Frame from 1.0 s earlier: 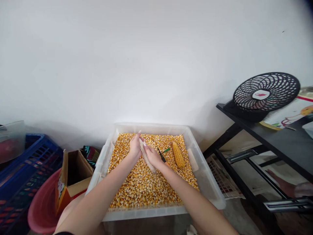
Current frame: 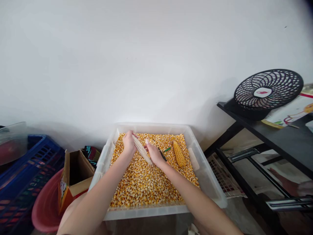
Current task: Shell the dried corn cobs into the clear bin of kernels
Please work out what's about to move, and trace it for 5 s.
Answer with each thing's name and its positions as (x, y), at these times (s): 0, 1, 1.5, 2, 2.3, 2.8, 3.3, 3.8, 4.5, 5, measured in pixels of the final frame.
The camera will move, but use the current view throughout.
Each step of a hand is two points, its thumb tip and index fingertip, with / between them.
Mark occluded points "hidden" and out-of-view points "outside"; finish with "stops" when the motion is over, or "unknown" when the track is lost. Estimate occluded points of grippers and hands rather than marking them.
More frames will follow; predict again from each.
bare white corn cob: (142, 149) (138, 158) hidden hidden hidden hidden hidden hidden hidden hidden
yellow ear of dried corn: (179, 154) (179, 154) (178, 159) (171, 150) (146, 152) (133, 131) (147, 142) (137, 138) (120, 128) (111, 130)
orange-handled shelling tool: (163, 155) (163, 155) (163, 155) (163, 155) (163, 155) (165, 165) (153, 157) (135, 157) (123, 144) (115, 140)
small green-handled pick: (167, 149) (167, 149) (167, 149) (167, 149) (167, 149) (167, 149) hidden hidden (134, 126) (123, 126)
right hand: (147, 142)/(144, 152) (155, 141)/(154, 141) (177, 144)/(180, 142) (168, 143)/(169, 140) (157, 137)/(153, 141) (163, 164)/(162, 155) (155, 144)/(154, 142) (167, 151)/(167, 150) (135, 160)/(134, 153) (138, 157)/(134, 151)

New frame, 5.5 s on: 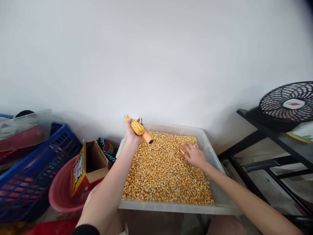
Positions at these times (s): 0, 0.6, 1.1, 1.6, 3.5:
yellow ear of dried corn: (135, 126) (135, 126) (136, 127) (137, 126) (152, 132)
orange-handled shelling tool: (147, 136) (146, 137) (148, 137) (148, 138) (146, 149)
small green-handled pick: (141, 122) (142, 123) (142, 123) (143, 123) (154, 148)
left hand: (132, 119)/(135, 120) (132, 119)/(135, 120) (133, 119)/(136, 120) (134, 119)/(137, 120) (154, 128)/(155, 128)
right hand: (184, 151)/(183, 145) (142, 160)/(141, 151) (172, 175)/(163, 171) (175, 147)/(172, 140) (168, 139)/(167, 134)

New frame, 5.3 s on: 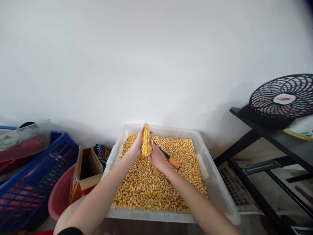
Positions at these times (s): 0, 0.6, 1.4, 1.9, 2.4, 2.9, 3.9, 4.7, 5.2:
yellow ear of dried corn: (146, 140) (143, 142) (145, 142) (146, 149) (147, 151) (146, 152) (145, 154) (147, 154) (148, 157)
small green-handled pick: hidden hidden (161, 146) (155, 155) (157, 156) (156, 156) (154, 159) hidden hidden
left hand: (143, 128)/(153, 133) (140, 128)/(150, 134) (142, 127)/(149, 133) (146, 134)/(150, 140) (149, 136)/(152, 143) (149, 137)/(151, 143) (152, 139)/(151, 145) (156, 144)/(153, 150) (157, 144)/(157, 150)
right hand: (148, 154)/(147, 150) (150, 155)/(151, 156) (155, 146)/(154, 146) (153, 154)/(155, 157) (154, 155)/(156, 159) (154, 155)/(156, 162) (152, 159)/(153, 163) (153, 160)/(155, 164) (153, 161)/(157, 166)

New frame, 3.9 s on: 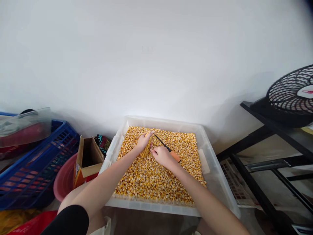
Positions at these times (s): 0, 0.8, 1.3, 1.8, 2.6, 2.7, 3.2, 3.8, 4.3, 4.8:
left hand: (153, 132)/(151, 137) (157, 137)/(154, 143) (158, 137)/(157, 143) (153, 134)/(155, 141) (154, 135)/(153, 141) (154, 135)/(153, 142) (161, 140)/(156, 144) (156, 135)/(154, 141) (157, 135)/(156, 143) (150, 131)/(153, 141)
right hand: (152, 151)/(153, 156) (153, 153)/(155, 157) (153, 154)/(157, 159) (153, 150)/(156, 156) (152, 149)/(153, 153) (152, 151)/(154, 157) (155, 153)/(159, 158) (153, 150)/(156, 156) (154, 153)/(160, 158) (154, 149)/(157, 155)

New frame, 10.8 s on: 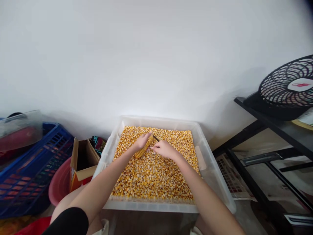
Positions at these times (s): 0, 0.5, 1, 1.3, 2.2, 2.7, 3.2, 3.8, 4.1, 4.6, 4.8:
left hand: (151, 133)/(151, 142) (147, 131)/(150, 141) (149, 133)/(151, 142) (152, 135)/(151, 145) (153, 135)/(152, 145) (157, 141)/(153, 148) (150, 133)/(151, 143) (148, 132)/(150, 143) (149, 133)/(150, 144) (154, 138)/(150, 146) (152, 136)/(150, 144)
right hand: (152, 148)/(156, 155) (150, 146)/(153, 153) (150, 147)/(151, 153) (151, 149)/(154, 155) (151, 150)/(154, 155) (151, 155)/(154, 159) (152, 146)/(156, 152) (151, 147)/(152, 152) (150, 147)/(152, 153) (152, 153)/(156, 157) (152, 149)/(155, 154)

